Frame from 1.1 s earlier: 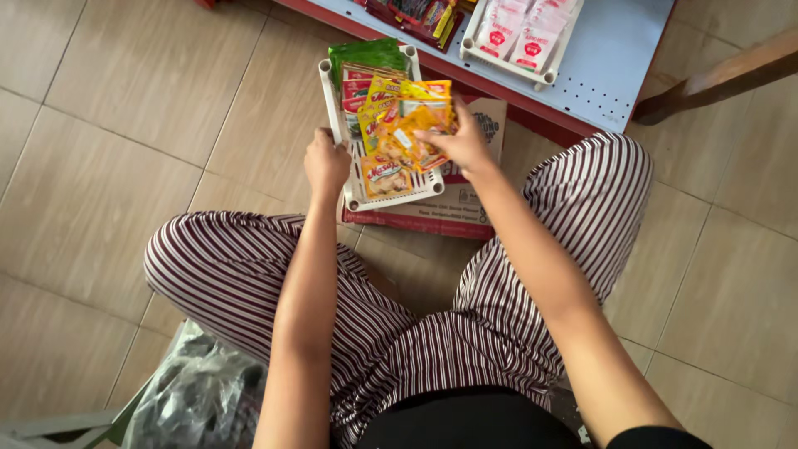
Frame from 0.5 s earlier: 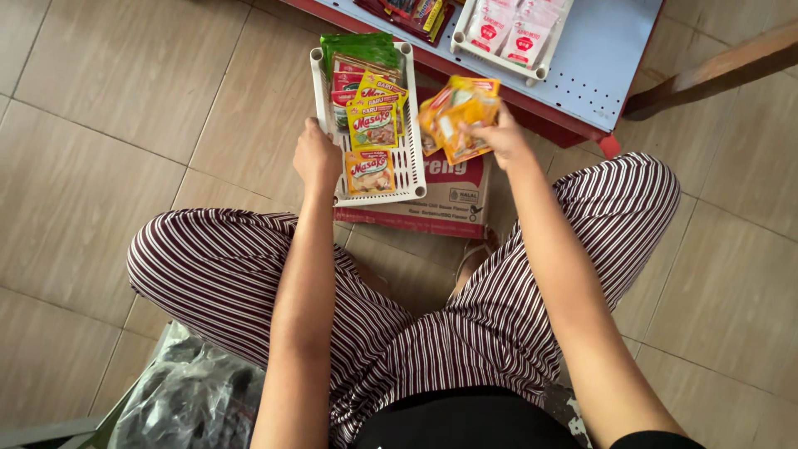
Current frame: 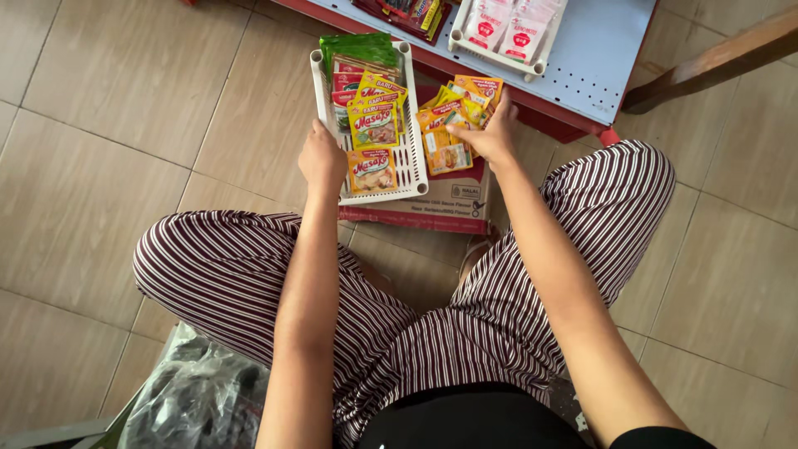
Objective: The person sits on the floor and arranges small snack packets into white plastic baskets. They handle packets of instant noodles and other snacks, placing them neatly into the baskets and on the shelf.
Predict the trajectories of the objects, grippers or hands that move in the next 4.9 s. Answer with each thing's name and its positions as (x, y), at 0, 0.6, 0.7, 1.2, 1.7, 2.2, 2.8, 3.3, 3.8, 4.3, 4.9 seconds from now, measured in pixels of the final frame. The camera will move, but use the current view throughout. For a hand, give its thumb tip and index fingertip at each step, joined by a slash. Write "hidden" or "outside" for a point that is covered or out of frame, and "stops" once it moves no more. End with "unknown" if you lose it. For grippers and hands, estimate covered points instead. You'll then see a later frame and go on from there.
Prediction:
bunch of yellow Masako packets: (375, 111) (375, 111) (375, 111) (378, 129) (466, 131) (453, 165) stops
orange Masako packet: (372, 171) (372, 171) (372, 171) (372, 171) (372, 171) (375, 167) (386, 114) (285, 66) (356, 107) (356, 112) (367, 106)
stack of red seasoning packets: (349, 82) (349, 82) (349, 82) (349, 82) (349, 82) (349, 82) (349, 82) (349, 82) (349, 82) (357, 85) (369, 79)
left hand: (331, 145)/(322, 129) (337, 138)/(329, 126) (336, 133)/(312, 107) (353, 125)/(348, 108) (369, 157)/(370, 140) (369, 150)/(370, 147) (362, 97)/(367, 92) (276, 83)/(285, 82) (348, 106)/(343, 103) (352, 129)/(338, 93) (359, 136)/(337, 74)
right hand: (451, 132)/(508, 87) (420, 120)/(433, 80) (395, 132)/(404, 83) (392, 135)/(401, 128) (479, 134)/(486, 122) (459, 157)/(476, 135) (408, 115)/(404, 110) (399, 100)/(407, 90) (374, 120)/(381, 112) (366, 134)/(383, 104) (379, 128)/(429, 73)

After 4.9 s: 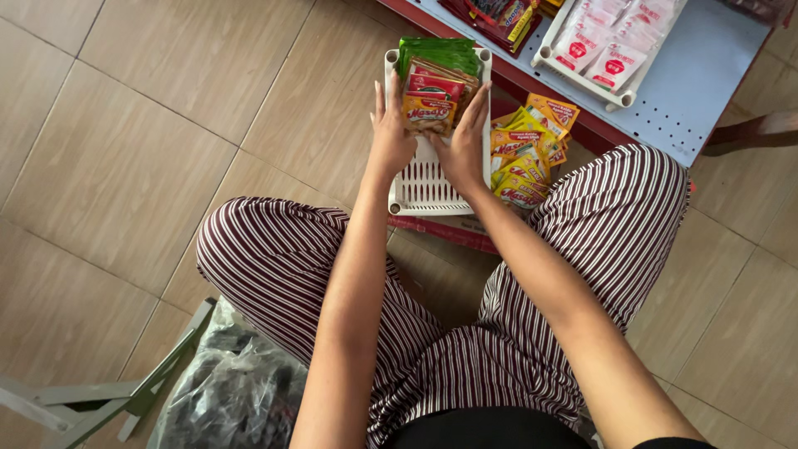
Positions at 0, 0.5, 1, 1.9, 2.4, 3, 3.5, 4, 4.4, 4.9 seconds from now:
orange Masako packet: hidden hidden hidden hidden (494, 138) (511, 128) (462, 138) (445, 127) (442, 130) (421, 140)
orange Masako packet: hidden hidden hidden hidden hidden hidden hidden (524, 137) (521, 125) (448, 121)
stack of red seasoning packets: (438, 90) (430, 87) (428, 84) (421, 83) stops
left hand: (404, 138)/(392, 73) (405, 140)/(396, 79) (403, 134)/(392, 77) (412, 133)/(377, 76) (450, 138)/(434, 95) (441, 143)/(438, 122) (457, 136)/(459, 132) (430, 121)/(440, 124) (423, 125)/(435, 121) (411, 120)/(426, 114)
right hand: (426, 133)/(488, 84) (422, 128)/(483, 69) (420, 127)/(478, 68) (494, 112)/(528, 55) (495, 139)/(508, 119) (523, 115)/(535, 108) (514, 116)/(521, 111) (514, 147)/(527, 144) (536, 122)/(540, 121) (459, 166)/(464, 151)

